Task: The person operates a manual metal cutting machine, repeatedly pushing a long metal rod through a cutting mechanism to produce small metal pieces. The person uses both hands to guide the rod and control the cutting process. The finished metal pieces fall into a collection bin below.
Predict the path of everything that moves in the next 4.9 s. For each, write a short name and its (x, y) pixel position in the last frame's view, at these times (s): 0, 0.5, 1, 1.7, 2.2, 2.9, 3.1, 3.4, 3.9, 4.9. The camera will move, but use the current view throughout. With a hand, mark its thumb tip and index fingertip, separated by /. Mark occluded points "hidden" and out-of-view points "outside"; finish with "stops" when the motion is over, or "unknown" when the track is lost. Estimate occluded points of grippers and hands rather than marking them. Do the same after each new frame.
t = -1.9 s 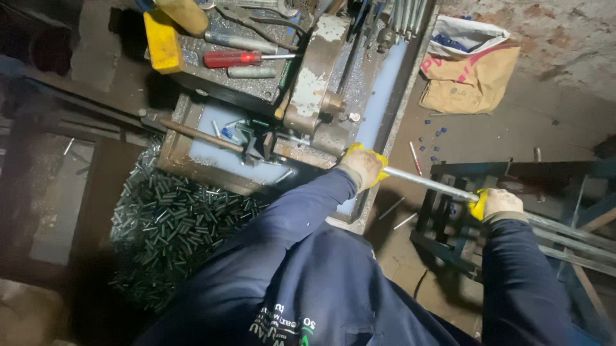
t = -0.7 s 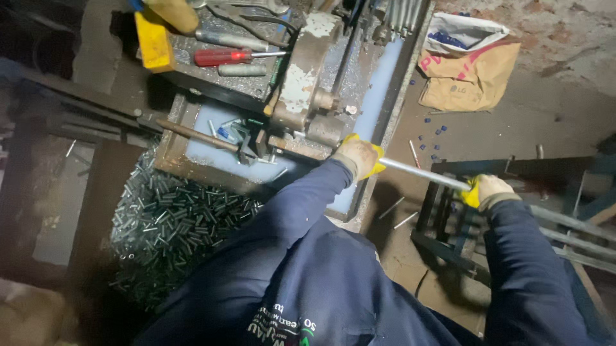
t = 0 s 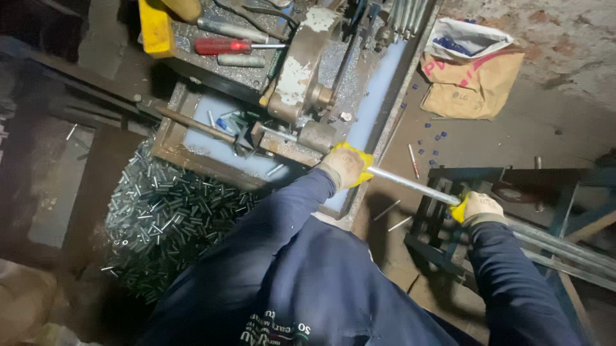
right hand: (449, 211)/(466, 205) (456, 210)/(466, 203) (437, 204)/(453, 194) (444, 205)/(452, 202) (471, 210)/(479, 213) (451, 207)/(463, 204) (454, 208)/(465, 202) (440, 200)/(462, 195) (448, 208)/(454, 203) (456, 215)/(465, 211)

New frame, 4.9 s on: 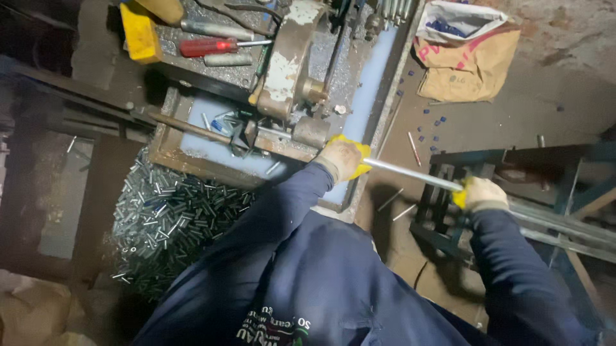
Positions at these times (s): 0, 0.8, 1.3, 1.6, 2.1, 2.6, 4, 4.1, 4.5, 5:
long silver metal rod: (430, 180) (434, 176) (428, 179) (431, 176) (433, 168) (431, 179) (433, 175) stops
left hand: (370, 168)/(362, 158) (371, 164)/(363, 156) (367, 169)/(357, 160) (371, 164)/(362, 157) (375, 156)/(365, 149) (370, 169)/(361, 157) (372, 164)/(361, 158) (374, 166)/(362, 159) (376, 159)/(366, 154) (371, 161)/(362, 154)
right hand: (456, 199)/(465, 194) (457, 190)/(465, 181) (441, 191)/(451, 188) (450, 191)/(455, 185) (451, 180)/(459, 178) (458, 197)/(472, 190) (451, 189)/(462, 185) (451, 191)/(458, 188) (455, 185)/(460, 182) (477, 192)/(485, 184)

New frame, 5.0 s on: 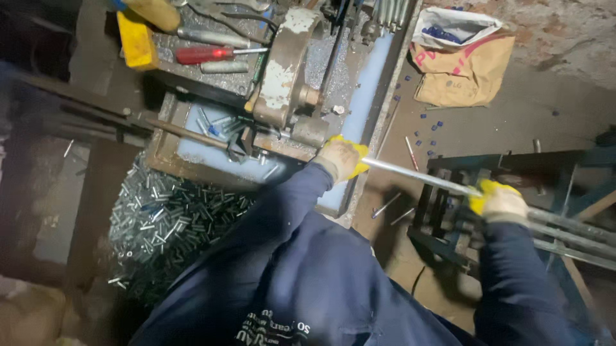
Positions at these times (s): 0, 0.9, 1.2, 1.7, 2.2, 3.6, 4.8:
right hand: (474, 197)/(481, 190) (457, 202)/(469, 197) (459, 202)/(473, 196) (463, 199)/(472, 194) (450, 192)/(462, 187) (458, 203)/(472, 199) (445, 197)/(455, 197)

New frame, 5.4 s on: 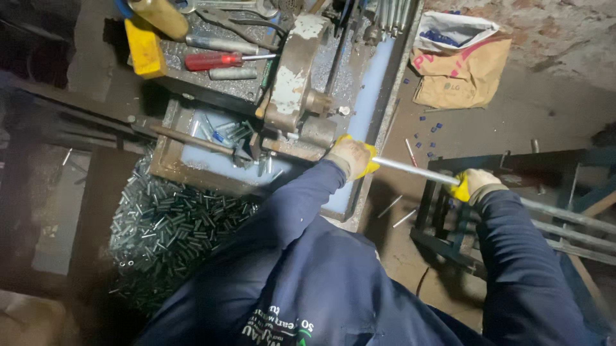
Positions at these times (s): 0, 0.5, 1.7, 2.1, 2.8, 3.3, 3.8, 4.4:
long silver metal rod: (433, 175) (437, 189) (436, 179) (436, 182) (436, 182) (434, 184) (435, 181) (437, 190)
left hand: (376, 166)/(368, 161) (375, 177)/(367, 168) (376, 167)/(364, 160) (378, 170)/(366, 164) (377, 169)/(363, 163) (375, 172)/(365, 168) (379, 171)/(369, 163) (376, 178)/(364, 168)
right hand: (451, 192)/(457, 188) (479, 211)/(484, 205) (451, 194)/(468, 183) (461, 199)/(463, 195) (492, 204)/(499, 196) (458, 200)/(474, 198) (462, 200)/(472, 190) (457, 205)/(460, 201)

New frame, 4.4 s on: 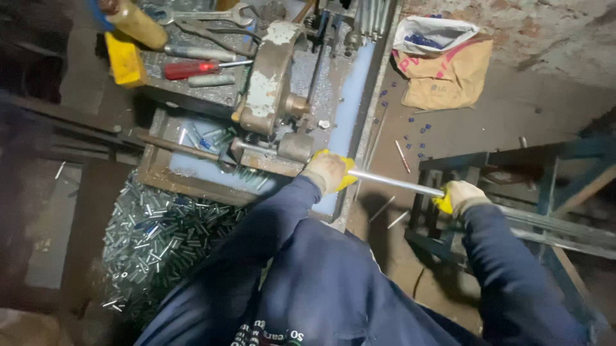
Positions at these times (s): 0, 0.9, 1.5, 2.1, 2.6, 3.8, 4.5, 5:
right hand: (439, 203)/(443, 199) (469, 198)/(476, 191) (446, 197)/(457, 192) (430, 190)/(456, 183) (444, 197)/(449, 195) (446, 202)/(460, 196) (440, 186)/(454, 181) (439, 200)/(443, 195)

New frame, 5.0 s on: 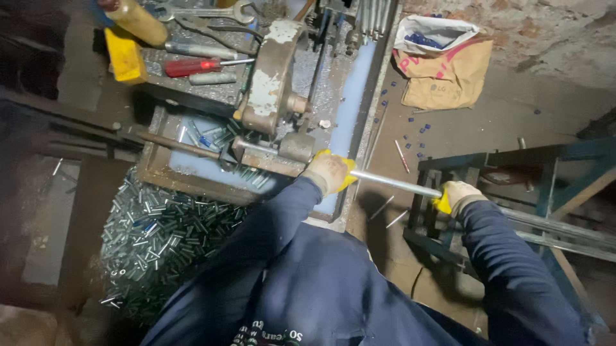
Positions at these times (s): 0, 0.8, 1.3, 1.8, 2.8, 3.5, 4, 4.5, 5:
right hand: (438, 203)/(442, 198) (471, 197)/(480, 199) (444, 206)/(454, 200) (448, 200)/(458, 196) (447, 206)/(452, 201) (462, 196)/(470, 185) (451, 205)/(463, 197) (457, 204)/(465, 199) (438, 188)/(457, 191)

